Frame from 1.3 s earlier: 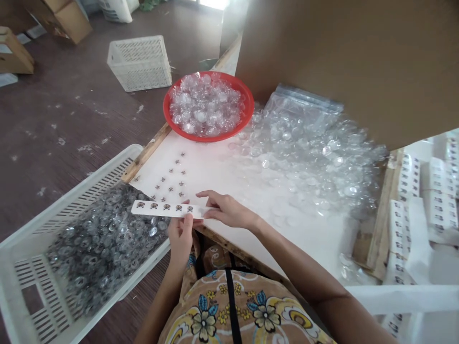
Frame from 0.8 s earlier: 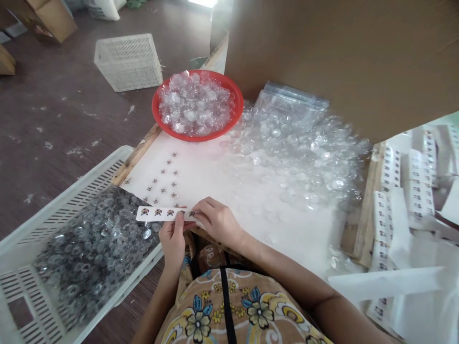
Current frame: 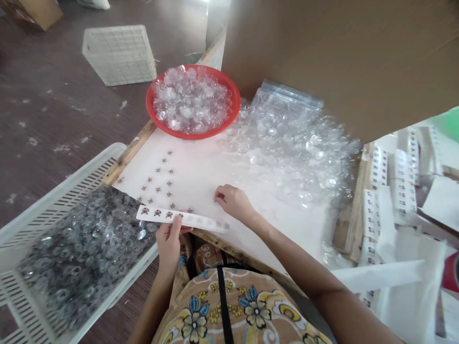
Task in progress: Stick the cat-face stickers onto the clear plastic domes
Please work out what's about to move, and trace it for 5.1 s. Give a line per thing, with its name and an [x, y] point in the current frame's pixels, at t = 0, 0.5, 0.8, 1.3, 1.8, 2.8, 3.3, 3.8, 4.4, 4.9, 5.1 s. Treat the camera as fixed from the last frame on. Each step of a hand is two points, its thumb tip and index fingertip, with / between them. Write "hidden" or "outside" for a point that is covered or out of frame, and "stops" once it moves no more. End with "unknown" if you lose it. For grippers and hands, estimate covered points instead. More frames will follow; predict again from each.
white cat-face sticker strip: [183, 219] [181, 215] [183, 215] [192, 218] [193, 219] [195, 216] [196, 216] [191, 213] [198, 217] stops
clear plastic dome: [217, 198] [207, 197] [197, 196] stops
clear plastic dome: hidden hidden hidden [228, 184] [206, 184] [190, 180] stops
clear plastic dome: hidden hidden hidden hidden hidden [241, 190] [212, 185] [206, 187] [206, 187] hidden hidden
clear plastic dome: hidden hidden hidden hidden hidden hidden hidden hidden [233, 201] [201, 169] [188, 157]
left hand: [180, 218]/[184, 217] [181, 216]/[182, 207] [178, 215]/[185, 207] [180, 213]/[189, 209] [181, 214]/[188, 207] [198, 217]/[195, 211] [199, 217]/[196, 214] [201, 219]/[195, 220] [201, 218]/[198, 215] [201, 218]/[197, 214] [201, 217]/[195, 218]
right hand: [218, 198]/[216, 199] [189, 210]/[186, 207] [189, 215]/[187, 218] [228, 185]/[228, 187] [208, 184]/[201, 178] [243, 190]/[244, 192] [215, 184]/[209, 178] [179, 205]/[179, 208] [233, 202]/[232, 202] [189, 192]/[187, 189] [167, 201]/[168, 199]

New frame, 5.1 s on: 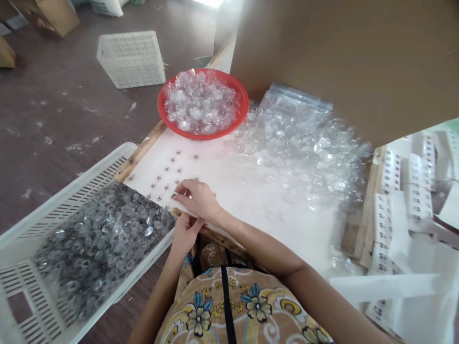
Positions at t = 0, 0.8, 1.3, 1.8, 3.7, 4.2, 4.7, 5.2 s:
blank white backing strip: [385, 287] [385, 287] [385, 287] [385, 287] [382, 275] [387, 274] hidden hidden
clear plastic dome: hidden [256, 194] [214, 195] hidden hidden hidden hidden hidden
left hand: [208, 215]/[202, 216] [209, 215]/[205, 214] [209, 216]/[205, 215] [205, 219]/[203, 215] [212, 204]/[207, 200] [214, 204]/[207, 198] [214, 202]/[208, 200] [218, 205]/[209, 200]
right hand: [175, 198]/[177, 196] [256, 193]/[259, 196] [224, 187]/[221, 179] [198, 201]/[188, 190] [406, 268]/[439, 275] [387, 262]/[434, 274] [451, 286]/[451, 265] [406, 253]/[434, 247]

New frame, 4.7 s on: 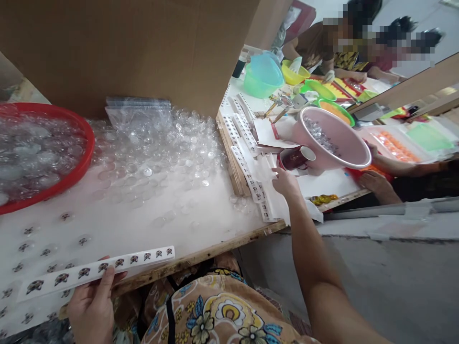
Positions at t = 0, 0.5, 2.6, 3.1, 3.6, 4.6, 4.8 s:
white cat-face sticker strip: [102, 268] [103, 267] [106, 264] hidden hidden [59, 301] [63, 310]
wide cat-face sticker sheet: [242, 165] [242, 165] [243, 167] [259, 176] [247, 178] stops
right hand: [277, 181]/[273, 169] [258, 177]/[264, 165] [249, 184]/[252, 182] [267, 183]/[271, 182] [273, 192]/[278, 187] [127, 251]/[119, 251] [126, 236]/[123, 237]

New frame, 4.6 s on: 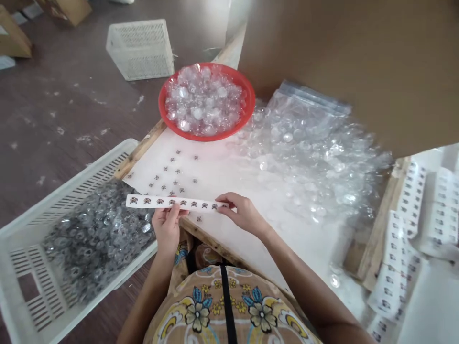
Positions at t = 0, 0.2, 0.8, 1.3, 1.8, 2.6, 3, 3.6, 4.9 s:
white cat-face sticker strip: [179, 203] [182, 212] [181, 204] [171, 210] [171, 208] [169, 205] [172, 205] [174, 204] [176, 204]
clear plastic dome: hidden hidden hidden [226, 169] [213, 175] [201, 176] stops
clear plastic dome: hidden hidden hidden hidden hidden hidden [238, 176] [219, 168] [219, 168]
left hand: [179, 204]/[177, 199] [186, 212]/[185, 208] [198, 202]/[198, 199] [191, 209]/[192, 205] [191, 206]/[193, 203] [191, 202]/[192, 199] [193, 203]/[193, 199] [194, 202]/[194, 200] [195, 203]/[197, 200]
right hand: [220, 208]/[215, 204] [228, 199]/[226, 198] [229, 199]/[226, 200] [231, 167]/[234, 169] [222, 175]/[219, 175] [232, 177]/[235, 180] [238, 175]/[239, 176] [210, 194]/[207, 193] [217, 189]/[212, 188]

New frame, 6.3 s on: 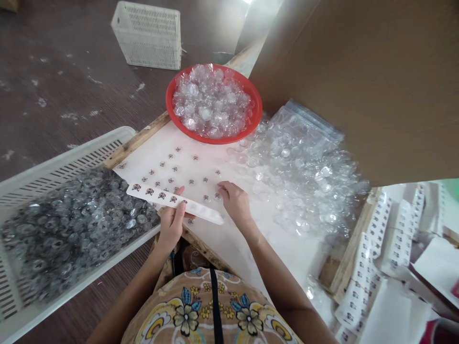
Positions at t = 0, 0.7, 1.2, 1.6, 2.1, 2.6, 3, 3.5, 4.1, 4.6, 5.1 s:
white cat-face sticker strip: [176, 202] [181, 201] [179, 202] [180, 203] [187, 203] stops
clear plastic dome: hidden hidden [246, 181] [232, 185] hidden hidden hidden hidden hidden hidden hidden
clear plastic dome: hidden hidden hidden hidden hidden hidden [240, 173] [221, 182] [219, 181] [221, 186] [221, 185]
left hand: [184, 203]/[185, 189] [183, 203]/[192, 197] [181, 204]/[192, 201] [181, 204]/[192, 201] [189, 208]/[189, 224] [197, 213]/[196, 220] [196, 212]/[199, 214] [196, 213]/[199, 215] [196, 213]/[198, 217] stops
right hand: [221, 190]/[216, 188] [197, 202]/[198, 204] [247, 181]/[249, 183] [235, 186]/[232, 186] [191, 198]/[190, 197] [213, 187]/[213, 190] [239, 173]/[239, 173] [223, 183]/[219, 183] [224, 186]/[218, 185] [227, 189]/[221, 189] [224, 188]/[223, 188]

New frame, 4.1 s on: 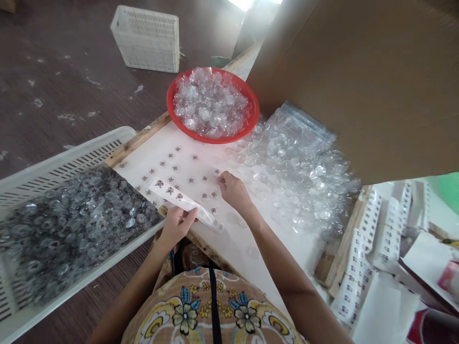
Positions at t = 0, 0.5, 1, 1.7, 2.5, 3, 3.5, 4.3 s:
left hand: [197, 210]/[198, 214] [197, 211]/[198, 215] [197, 211]/[197, 217] [197, 211]/[199, 214] [198, 211]/[199, 214] [197, 211]/[200, 213] [188, 210]/[191, 210] [187, 207]/[190, 208]
right hand: [223, 184]/[218, 183] [226, 188]/[220, 187] [224, 186]/[222, 187] [225, 185]/[222, 185] [215, 184]/[212, 183] [210, 178]/[206, 170] [211, 218]/[202, 185] [218, 174]/[215, 163]

